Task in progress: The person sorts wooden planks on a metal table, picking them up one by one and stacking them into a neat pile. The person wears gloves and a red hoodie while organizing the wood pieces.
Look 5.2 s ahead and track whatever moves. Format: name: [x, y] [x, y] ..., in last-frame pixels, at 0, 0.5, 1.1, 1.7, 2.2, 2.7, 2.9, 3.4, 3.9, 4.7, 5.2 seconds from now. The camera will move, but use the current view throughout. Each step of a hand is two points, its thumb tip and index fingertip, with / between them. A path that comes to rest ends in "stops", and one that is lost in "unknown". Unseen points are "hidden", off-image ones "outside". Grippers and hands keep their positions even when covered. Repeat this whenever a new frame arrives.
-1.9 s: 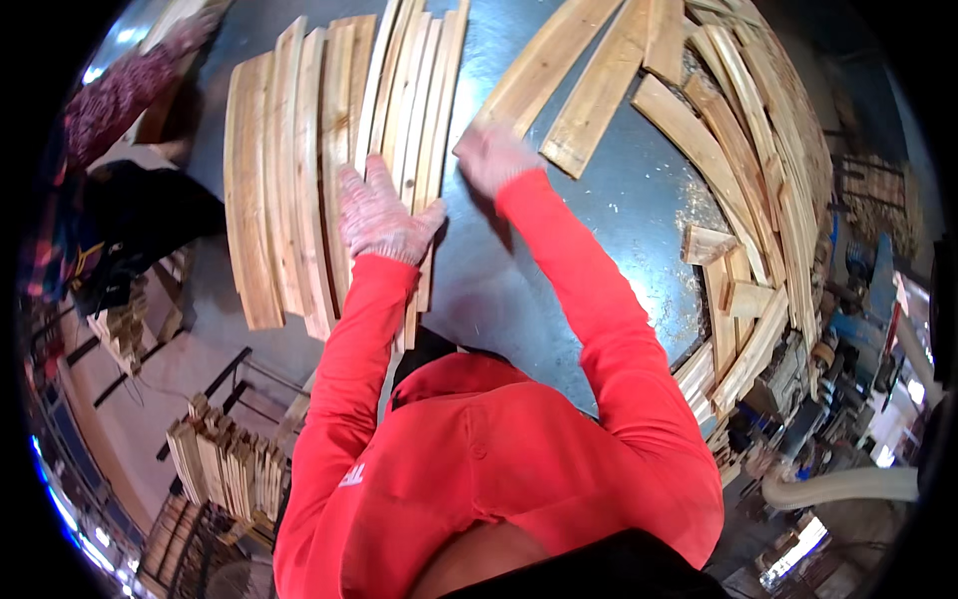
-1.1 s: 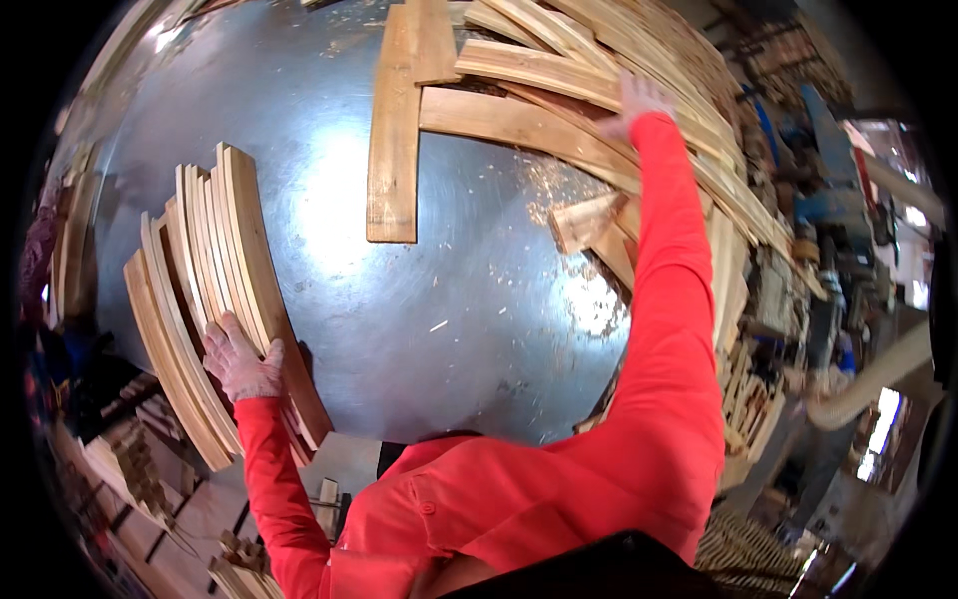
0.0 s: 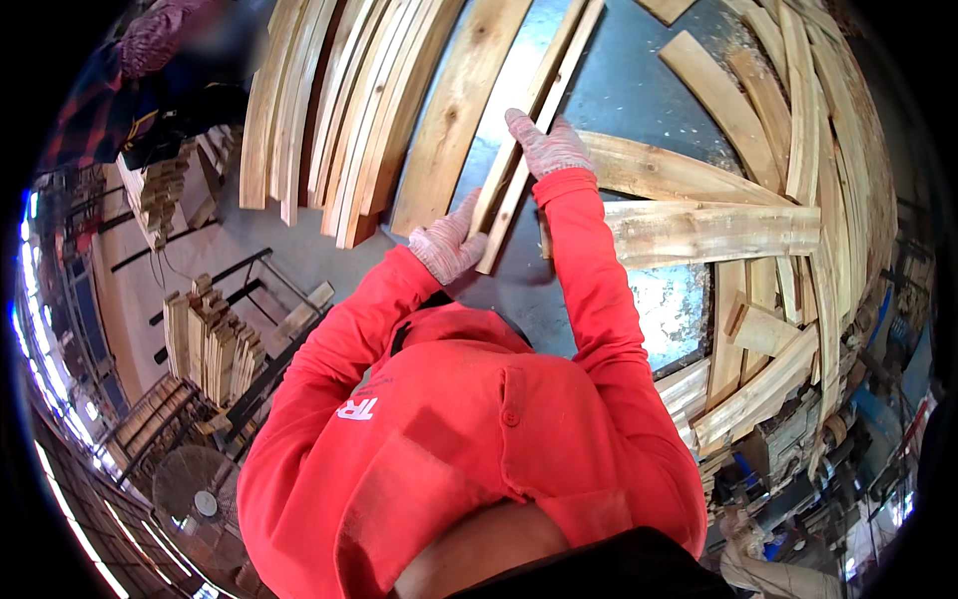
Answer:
tan wooden plank: [457, 105] [443, 117] [399, 140] hidden hidden hidden hidden hidden hidden hidden hidden
wide wooden plank: [531, 112] [536, 165] [458, 145] [417, 101] [442, 52] hidden hidden hidden hidden hidden hidden
pinkish wooden plank: [545, 127] [571, 186] [514, 155] hidden hidden hidden hidden hidden hidden hidden hidden
tan wooden plank: [681, 172] [681, 172] [681, 172] [681, 172] [681, 172] [566, 133] [513, 114] [459, 76] [459, 76] hidden hidden
rough wooden plank: [696, 232] [696, 232] [696, 232] [696, 232] [696, 232] [696, 232] [696, 232] [696, 232] [652, 198] [488, 106] [496, 93]
pale wooden plank: hidden [675, 153] [675, 153] [675, 153] [675, 153] [675, 153] [653, 228] [657, 102] hidden hidden hidden
light wooden plank: hidden hidden hidden hidden hidden hidden hidden hidden hidden [655, 136] [514, 106]
left hand: [477, 238]/[480, 198] [436, 184]/[415, 138] [428, 214]/[437, 184] [391, 199]/[375, 153] [442, 186]/[432, 111] [529, 174]/[556, 176] [474, 180]/[463, 156] [430, 170]/[387, 117] [415, 177]/[404, 124] [472, 177]/[448, 166] [492, 195]/[461, 152]
right hand: [510, 116]/[552, 118] [554, 130]/[568, 134] [510, 99]/[542, 112] [448, 100]/[506, 70] [445, 151]/[466, 114] [571, 145]/[622, 103] [681, 247]/[687, 171] [637, 130]/[654, 117] [675, 226]/[652, 154] [629, 121]/[644, 141] [762, 86]/[779, 72]

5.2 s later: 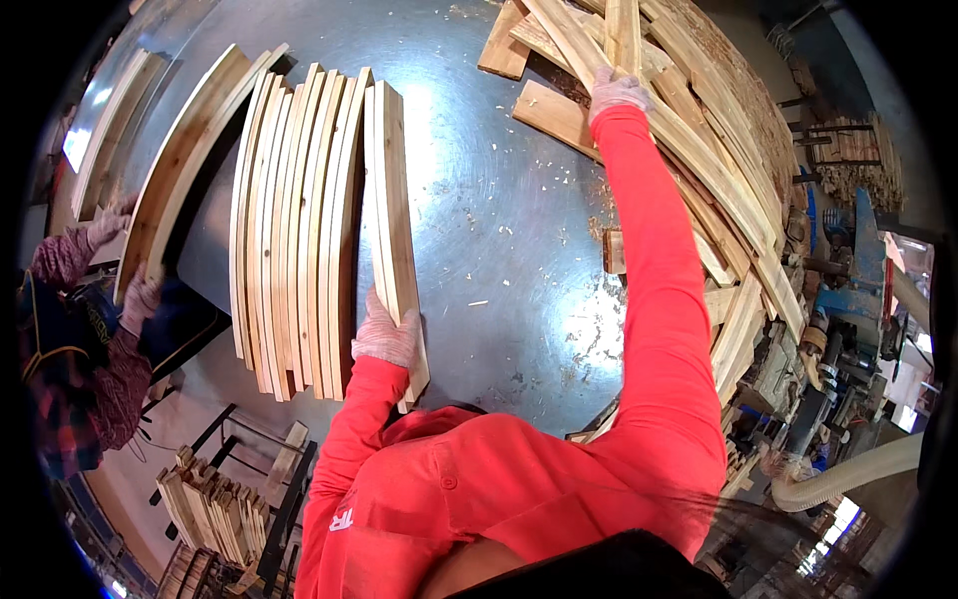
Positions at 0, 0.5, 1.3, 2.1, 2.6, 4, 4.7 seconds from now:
light wooden plank: [623, 37] [508, 180] [394, 225] hidden hidden hidden hidden
tan wooden plank: hidden [600, 115] [423, 237] [382, 216] hidden hidden hidden
pale wooden plank: hidden [668, 203] [668, 203] [412, 219] [408, 201] hidden hidden
light wooden plank: hidden hidden hidden hidden [555, 151] [394, 220] [386, 241]
pale wooden plank: hidden hidden hidden hidden hidden [654, 172] [525, 264]
left hand: [409, 313]/[368, 285] [403, 295]/[370, 272] [401, 313]/[348, 278] [401, 318]/[331, 277] [454, 325]/[420, 268] [400, 337]/[382, 291] [516, 248]/[508, 241]
right hand: [606, 95]/[617, 71] [487, 267]/[505, 274] [423, 306]/[450, 275] [415, 351]/[406, 299] [615, 235]/[608, 206] [688, 224]/[688, 191] [661, 259]/[666, 239]

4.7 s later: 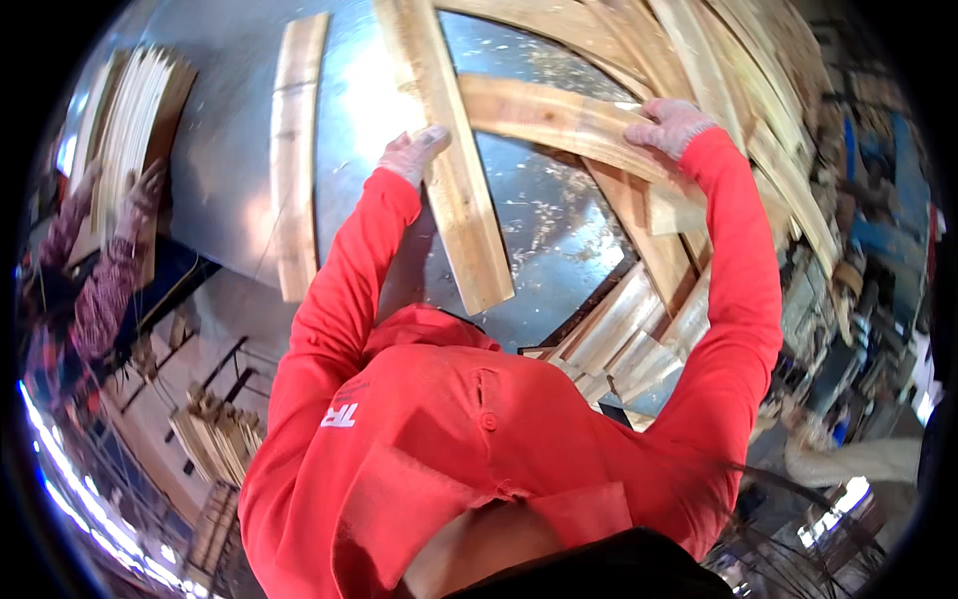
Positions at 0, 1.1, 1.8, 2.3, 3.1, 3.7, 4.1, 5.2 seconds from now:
light wooden plank: [296, 150] [225, 121] [184, 124] [153, 102] hidden hidden hidden hidden
pale wooden plank: [446, 150] [239, 121] [194, 123] [163, 103] hidden hidden hidden hidden
grained wooden plank: [569, 120] [485, 124] [332, 148] [294, 61] [235, 131] [209, 128] [225, 115] [200, 173]
wide pale wooden plank: hidden outside outside outside [397, 76] [343, 178] [264, 119] [218, 174]
left hand: [440, 134]/[438, 129] [243, 201]/[217, 192] [198, 193]/[180, 180] [301, 194]/[291, 164] [250, 196]/[242, 181] [205, 209]/[201, 194] [228, 220]/[209, 201] [304, 178]/[320, 163]
right hand: [625, 136]/[640, 117] [525, 128]/[538, 125] [356, 146]/[343, 139] [299, 96]/[293, 90] [359, 109]/[330, 107] [405, 60]/[373, 69] outside [387, 222]/[376, 223]

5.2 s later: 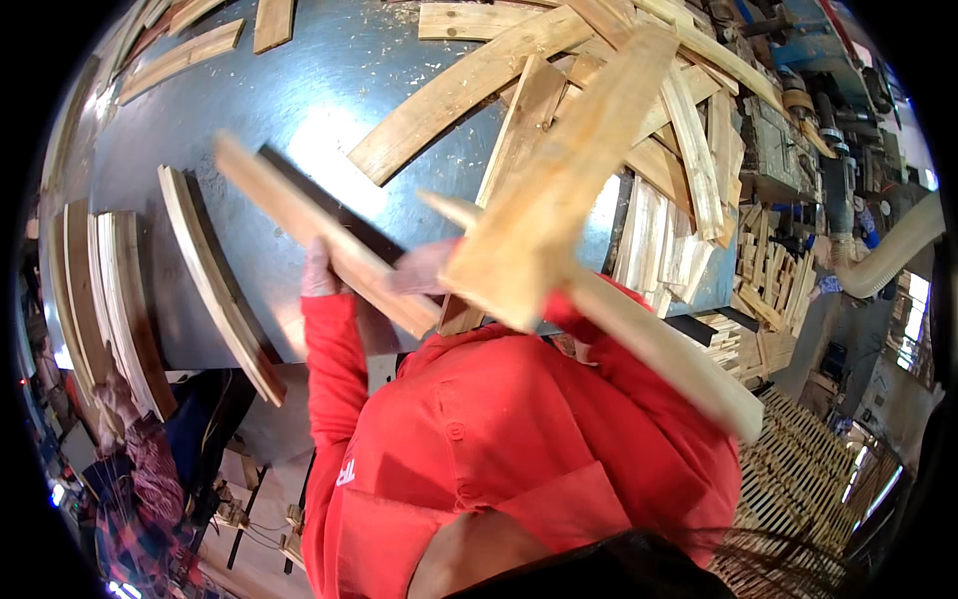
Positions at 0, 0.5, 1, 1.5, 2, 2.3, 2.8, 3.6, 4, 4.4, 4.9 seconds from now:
grained wooden plank: [207, 277] [207, 277] [207, 277] [207, 277] [207, 277] [196, 239] [190, 302] hidden hidden hidden hidden
wide pale wooden plank: [222, 277] [222, 277] [222, 277] [222, 277] [222, 277] [208, 203] [201, 295] hidden hidden hidden hidden
tan wooden plank: [322, 232] [380, 153] [303, 184] [344, 215] [347, 256] [347, 256] [347, 256] hidden hidden hidden hidden
wide wooden plank: [576, 165] [483, 136] [408, 150] [349, 178] [333, 193] stops
brown wooden plank: hidden hidden [486, 69] [449, 102] [456, 209] [237, 260] [226, 304] [201, 242] [201, 242] [201, 242] hidden
tan wooden plank: hidden hidden hidden hidden hidden hidden hidden [607, 4] [543, 15] [482, 94] [396, 181]
streaked wooden plank: hidden hidden hidden hidden hidden hidden hidden [552, 27] [560, 27] [568, 27] [497, 15]
left hand: [324, 240]/[330, 225] [381, 218]/[367, 203] [311, 183]/[293, 188] [355, 199]/[333, 187] [311, 268]/[280, 252] [265, 309]/[247, 298] [231, 324]/[213, 307] [405, 236]/[353, 207] [493, 197]/[468, 165] [505, 174]/[480, 141] [394, 232]/[373, 209]
right hand: [423, 236]/[410, 248] [515, 102]/[530, 78] [382, 123]/[412, 122] [470, 81]/[430, 66] [469, 108]/[414, 96] [313, 188]/[284, 138] [228, 255]/[217, 251] [633, 64]/[628, 3] [621, 38]/[596, 2] [523, 49]/outside [551, 11]/outside

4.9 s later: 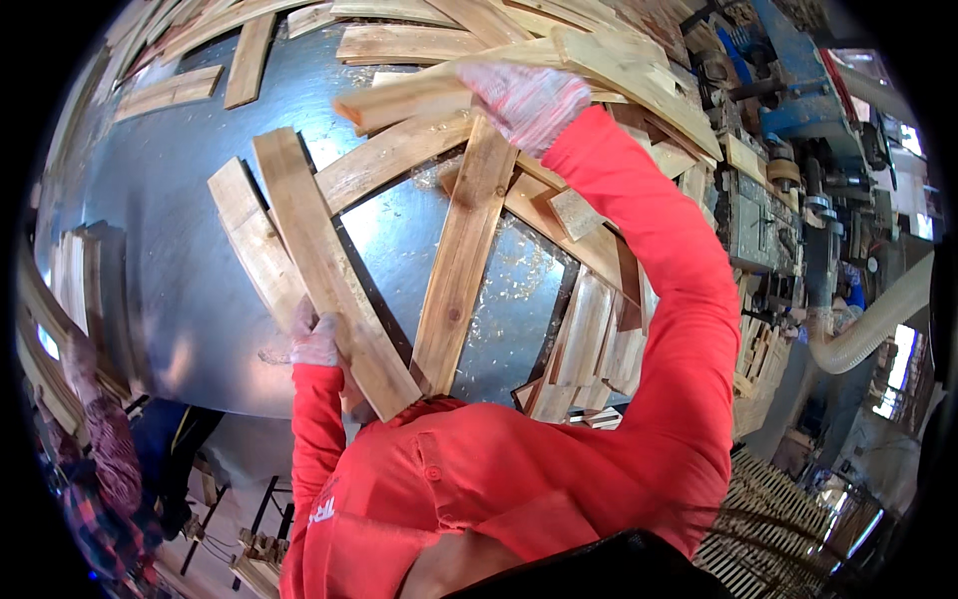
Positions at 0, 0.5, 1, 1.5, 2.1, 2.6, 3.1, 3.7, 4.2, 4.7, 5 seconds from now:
knotty orange wooden plank: [464, 247] [464, 247] [464, 247] [464, 247] [464, 247] [464, 247] [464, 247] [461, 273] [279, 264] [254, 281] [228, 332]
tan wooden plank: [332, 270] [275, 270] [275, 270] [275, 270] [275, 270] [278, 316] [293, 329] [239, 328] [228, 336] hidden hidden
streaked wooden plank: [442, 96] [359, 49] [352, 191] [316, 146] hidden hidden hidden hidden hidden hidden hidden
light wooden plank: hidden hidden hidden hidden [443, 151] [406, 227] [387, 295] [270, 322] [252, 327] hidden hidden
left hand: [331, 315]/[316, 287] [454, 161]/[346, 106] [350, 254]/[345, 231] [282, 252]/[268, 234] [375, 328]/[311, 306] [339, 324]/[281, 338] [311, 299]/[294, 310] [285, 356]/[241, 350] [257, 370]/[224, 357] [303, 374]/[236, 363] [236, 380]/[230, 346]

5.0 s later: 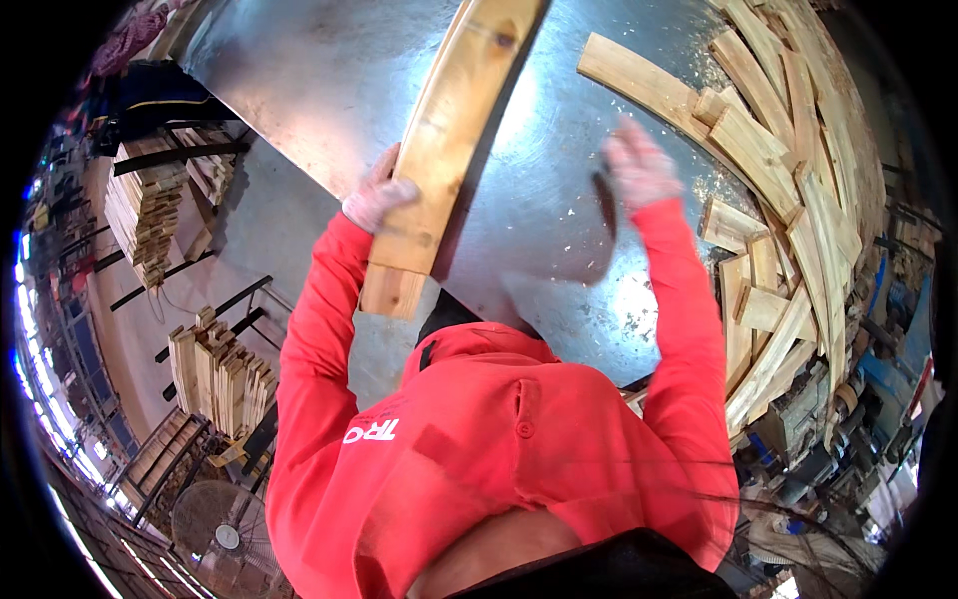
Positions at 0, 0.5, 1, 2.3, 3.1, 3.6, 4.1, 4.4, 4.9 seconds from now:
knotty orange wooden plank: [449, 135] [454, 81] [453, 41] [632, 175] [538, 124] [674, 446] [530, 514] [554, 504] hidden
left hand: [410, 184]/[414, 145] [436, 120]/[433, 134] [478, 176]/[414, 135] [542, 204]/[502, 129] [282, 100]/[266, 63] outside [651, 56]/[681, 51] [703, 158]/[725, 154] [718, 21]/[711, 10]
right hand: [607, 142]/[626, 121] [458, 209]/[495, 163] [741, 117]/[773, 93] [609, 227]/[582, 196] [488, 200]/[500, 185] [575, 406]/[593, 411] [494, 495]/[494, 503] [523, 488]/[515, 495] [585, 504]/[586, 508]

